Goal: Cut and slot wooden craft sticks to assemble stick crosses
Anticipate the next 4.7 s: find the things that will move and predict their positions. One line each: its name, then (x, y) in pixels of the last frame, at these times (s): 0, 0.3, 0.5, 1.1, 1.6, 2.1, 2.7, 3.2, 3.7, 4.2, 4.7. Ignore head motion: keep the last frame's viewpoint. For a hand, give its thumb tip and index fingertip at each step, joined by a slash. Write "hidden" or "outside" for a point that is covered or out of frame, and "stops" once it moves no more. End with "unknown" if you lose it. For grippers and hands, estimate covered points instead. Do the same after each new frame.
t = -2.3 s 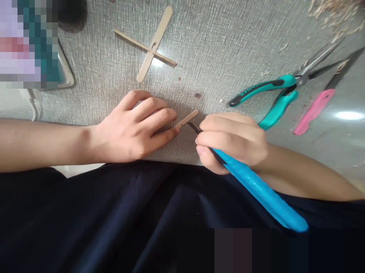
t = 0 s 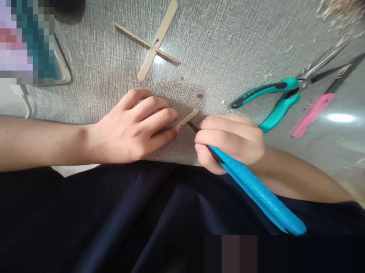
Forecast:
blue utility knife: (244, 177) (239, 176) (237, 176) (236, 177) (232, 180) (228, 191) (217, 178) (214, 184) (211, 183) (216, 182) (213, 182)
left hand: (164, 133)/(174, 131) (165, 133)/(176, 133) (163, 132)/(173, 132) (163, 133)/(172, 133) (165, 134)/(169, 137) (166, 132)/(168, 131) (172, 131)/(165, 133) (167, 133)/(164, 134) stops
right hand: (196, 141)/(194, 148) (193, 141)/(191, 150) (192, 141)/(191, 150) (194, 141)/(192, 151) (193, 143)/(190, 152) (191, 148)/(189, 155) (187, 146)/(185, 152) (183, 149)/(181, 151) (185, 151)/(182, 154) stops

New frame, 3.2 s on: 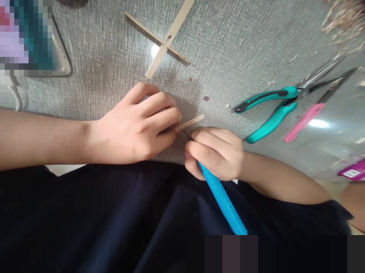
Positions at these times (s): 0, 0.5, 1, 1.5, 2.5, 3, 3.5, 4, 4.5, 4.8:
blue utility knife: (216, 186) (215, 185) (219, 184) (215, 184) (221, 186) (222, 188) (226, 187) (222, 185) (218, 187) (211, 188)
left hand: (171, 133)/(166, 134) (170, 134)/(171, 136) (170, 136)/(167, 133) (172, 135)/(168, 136) (174, 135)/(167, 135) (178, 134)/(166, 136) (174, 137)/(167, 132) (179, 132)/(165, 135) stops

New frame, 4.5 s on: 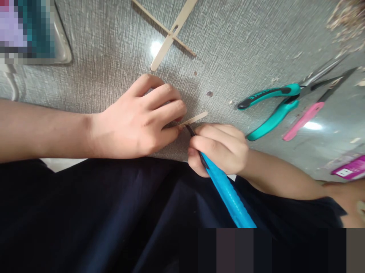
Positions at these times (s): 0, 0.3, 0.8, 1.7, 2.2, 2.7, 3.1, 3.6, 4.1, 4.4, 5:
blue utility knife: (221, 182) (215, 184) (227, 200) hidden hidden hidden hidden hidden hidden hidden hidden
teal needle-nose pliers: (291, 95) (291, 95) (291, 95) (291, 95) (283, 92) (300, 103) (261, 91) (272, 110) (265, 111) (261, 111) (258, 108)
single wooden craft stick: (185, 124) (185, 124) (182, 129) (160, 123) (212, 108) (254, 70) (245, 32) (249, 58) (255, 62) (257, 65) (256, 72)
left hand: (185, 124)/(166, 131) (185, 126)/(166, 131) (171, 134)/(179, 131) (149, 117)/(151, 117) (194, 104)/(199, 108) (265, 94)/(216, 88) unknown
right hand: (190, 146)/(188, 150) (190, 144)/(186, 149) (189, 150)/(182, 147) (296, 39)/outside (252, 91)/(296, 63) (273, 112)/(276, 92) (235, 102)/(239, 85) (244, 117)/(249, 99) (244, 115)/(244, 104) (240, 117)/(241, 106) (245, 111)/(246, 103)

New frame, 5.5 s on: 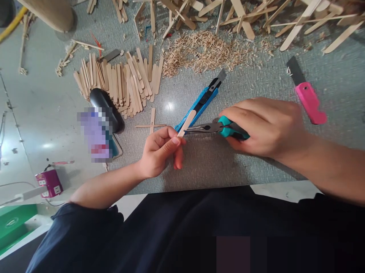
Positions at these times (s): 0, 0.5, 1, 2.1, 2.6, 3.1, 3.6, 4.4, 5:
teal needle-nose pliers: (223, 127) (222, 127) (222, 131) (221, 131) (221, 130) (223, 133) (223, 136) (226, 142) (224, 132)
single wooden craft stick: (183, 130) (180, 128) (183, 130) (181, 132) (182, 128) (182, 134) (183, 134) (184, 139) (180, 131)
left hand: (179, 134)/(179, 146) (181, 132)/(178, 140) (183, 135)/(181, 142) (184, 138)/(181, 144) (184, 134)/(181, 143) (186, 144)/(188, 147) (187, 145)/(190, 149) (186, 144)/(187, 155) (181, 140)/(185, 146)
right hand: (225, 125)/(218, 122) (217, 132)/(209, 123) (217, 134)/(209, 130) (215, 135)/(208, 128) (215, 136)/(209, 129) (217, 138)/(209, 134) (224, 137)/(216, 138) (216, 148)/(211, 147) (214, 138)/(213, 135)

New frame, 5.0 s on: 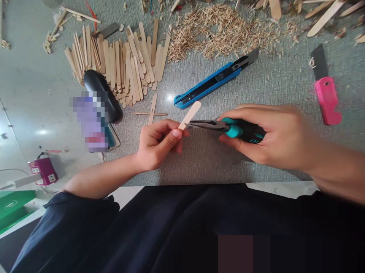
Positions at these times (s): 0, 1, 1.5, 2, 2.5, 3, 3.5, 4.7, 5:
teal needle-nose pliers: (229, 127) (228, 132) (231, 128) (231, 138) (230, 128) (229, 126) (229, 128) (222, 146) (223, 146)
single wooden craft stick: (184, 124) (189, 128) (189, 128) (189, 140) (187, 131) (190, 129) (188, 129) (193, 146) (193, 148)
left hand: (185, 134)/(188, 141) (191, 137)/(198, 140) (191, 133)/(191, 147) (190, 140)/(194, 152) (190, 137)/(189, 146) (188, 136)/(190, 144) (188, 134)/(188, 139) (198, 148)/(190, 153) (201, 151)/(189, 155)
right hand: (219, 133)/(219, 130) (222, 136)/(216, 131) (236, 128)/(224, 124) (232, 133)/(226, 135) (235, 123)/(227, 121) (231, 123)/(222, 119) (230, 126)/(222, 123) (223, 145)/(216, 141) (227, 142)/(220, 143)

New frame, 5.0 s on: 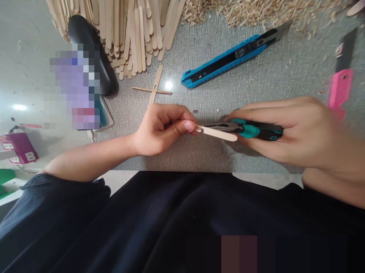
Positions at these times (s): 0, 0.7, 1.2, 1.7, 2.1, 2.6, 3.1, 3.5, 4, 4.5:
teal needle-nose pliers: (241, 128) (241, 122) (242, 107) (245, 113) (255, 94) (234, 105) (208, 110) (231, 104) stops
single wooden craft stick: (201, 130) (201, 113) (197, 103) (202, 107) (197, 109) (202, 119) (198, 125) (197, 136) (192, 105) (197, 111)
wooden stick cross: (154, 91) (154, 91) (154, 91) (154, 91) (154, 91) (154, 91) (154, 91) (149, 92) (233, 48) (237, 62)
left hand: (213, 132)/(194, 139) (207, 119)/(187, 136) (197, 107)/(190, 126) (205, 116)/(192, 127) (194, 117)/(189, 132) (203, 132)/(192, 137) (193, 142)/(192, 141) (191, 150)/(191, 149) (187, 121)/(186, 128) (201, 117)/(191, 128)
right hand: (234, 128)/(226, 129) (230, 122)/(229, 122) (229, 112)/(231, 100) (247, 115)/(237, 104) (241, 103)/(248, 105) (219, 116)/(226, 92) (197, 107)/(197, 94) (154, 86)/(156, 92) (222, 60)/(219, 68) (224, 82)/(215, 63)

